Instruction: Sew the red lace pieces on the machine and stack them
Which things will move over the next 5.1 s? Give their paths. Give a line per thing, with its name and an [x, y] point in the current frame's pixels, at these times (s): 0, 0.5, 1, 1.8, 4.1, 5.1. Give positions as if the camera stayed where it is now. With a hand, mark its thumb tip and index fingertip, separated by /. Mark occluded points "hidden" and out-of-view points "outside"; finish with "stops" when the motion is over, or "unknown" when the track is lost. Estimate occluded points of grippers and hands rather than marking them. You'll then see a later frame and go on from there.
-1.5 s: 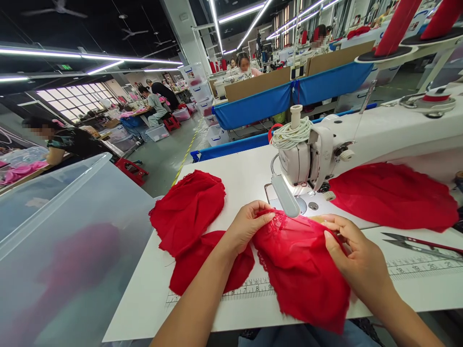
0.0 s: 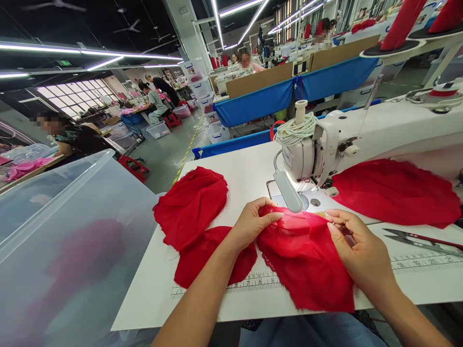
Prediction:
red lace fabric piece: [307, 258] [306, 259] [309, 260] [438, 326] hidden hidden
red lace fabric piece: [204, 254] [204, 254] [204, 254] [204, 254] [245, 302] [275, 284]
left hand: [288, 212]/[277, 215] [287, 213]/[281, 214] [286, 219]/[281, 220] [396, 327]/[386, 300] [255, 258]/[257, 270] [250, 280]/[262, 272]
right hand: [332, 224]/[325, 215] [331, 225]/[324, 217] [336, 224]/[328, 218] [452, 275]/[424, 273] unknown

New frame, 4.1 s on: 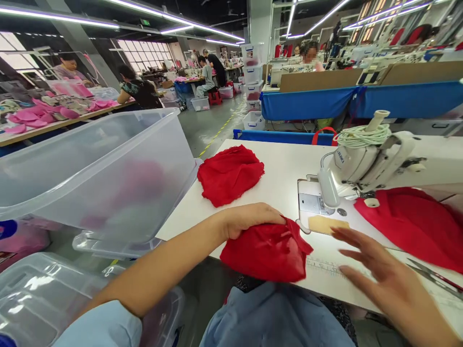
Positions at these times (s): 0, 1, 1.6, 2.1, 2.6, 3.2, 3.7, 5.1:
red lace fabric piece: [266, 251] [294, 247] [324, 261] [314, 257] [298, 255] [307, 229] [312, 230] [315, 210]
left hand: [287, 222]/[286, 231] [287, 230]/[289, 235] [286, 216]/[292, 214] [291, 198]/[289, 210] [277, 191]/[279, 197] [301, 205]/[301, 207] [312, 199]/[309, 204] [336, 198]/[320, 195]

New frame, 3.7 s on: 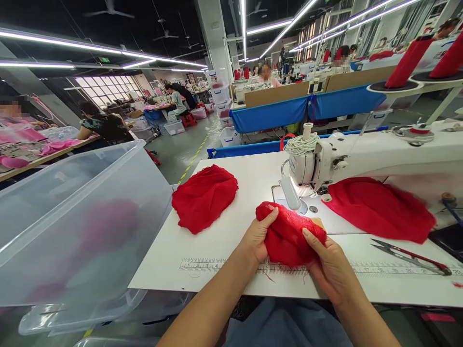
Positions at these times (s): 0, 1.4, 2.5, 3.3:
red lace fabric piece: [289, 235] [291, 214] [320, 244] [341, 259]
left hand: [280, 206]/[280, 211] [298, 201]/[287, 200] [292, 222]/[289, 212] [349, 265]/[363, 264]
right hand: [303, 229]/[297, 223] [299, 218]/[305, 230] [355, 258]/[358, 261] [338, 245]/[330, 238]

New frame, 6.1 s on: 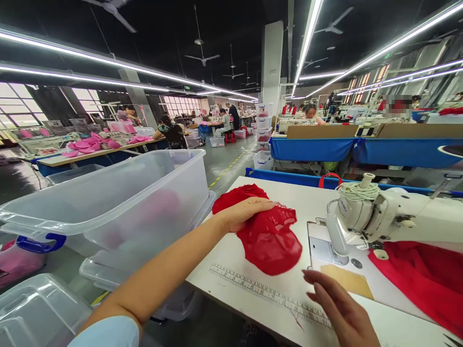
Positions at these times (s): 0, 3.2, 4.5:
red lace fabric piece: [269, 237] [293, 283] [289, 254]
left hand: [280, 204]/[277, 215] [276, 224]/[272, 232] [283, 222]/[275, 235]
right hand: [313, 283]/[302, 274] [307, 269]/[297, 267] [296, 273]/[292, 283]

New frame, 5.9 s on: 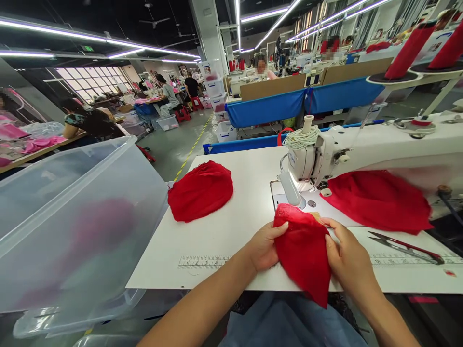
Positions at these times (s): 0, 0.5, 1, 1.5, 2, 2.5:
red lace fabric piece: [302, 249] [302, 248] [303, 250] [288, 237] [290, 229] [291, 226]
left hand: [292, 221]/[300, 221] [292, 222]/[296, 221] [294, 222]/[303, 221] [270, 205]/[279, 207] [268, 210]/[272, 204] [268, 208]/[270, 202]
right hand: [327, 234]/[319, 221] [326, 234]/[319, 221] [326, 234]/[318, 224] [313, 228]/[299, 226] [314, 216]/[310, 207] [323, 226]/[322, 206]

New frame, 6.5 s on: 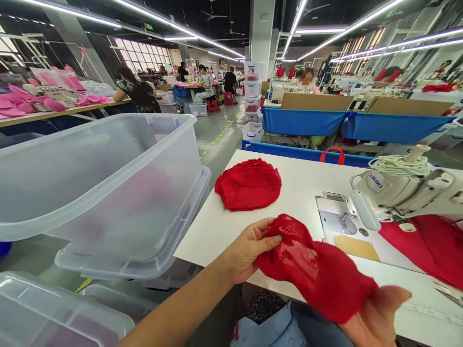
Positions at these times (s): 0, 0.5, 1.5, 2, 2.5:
red lace fabric piece: [313, 268] [340, 294] [347, 284] [310, 258] [353, 272]
left hand: [288, 240]/[288, 224] [316, 224]/[305, 230] [327, 223]/[316, 232] [294, 200]/[293, 216] [319, 223]/[331, 236]
right hand: [381, 272]/[333, 252] [362, 291]/[343, 272] unknown

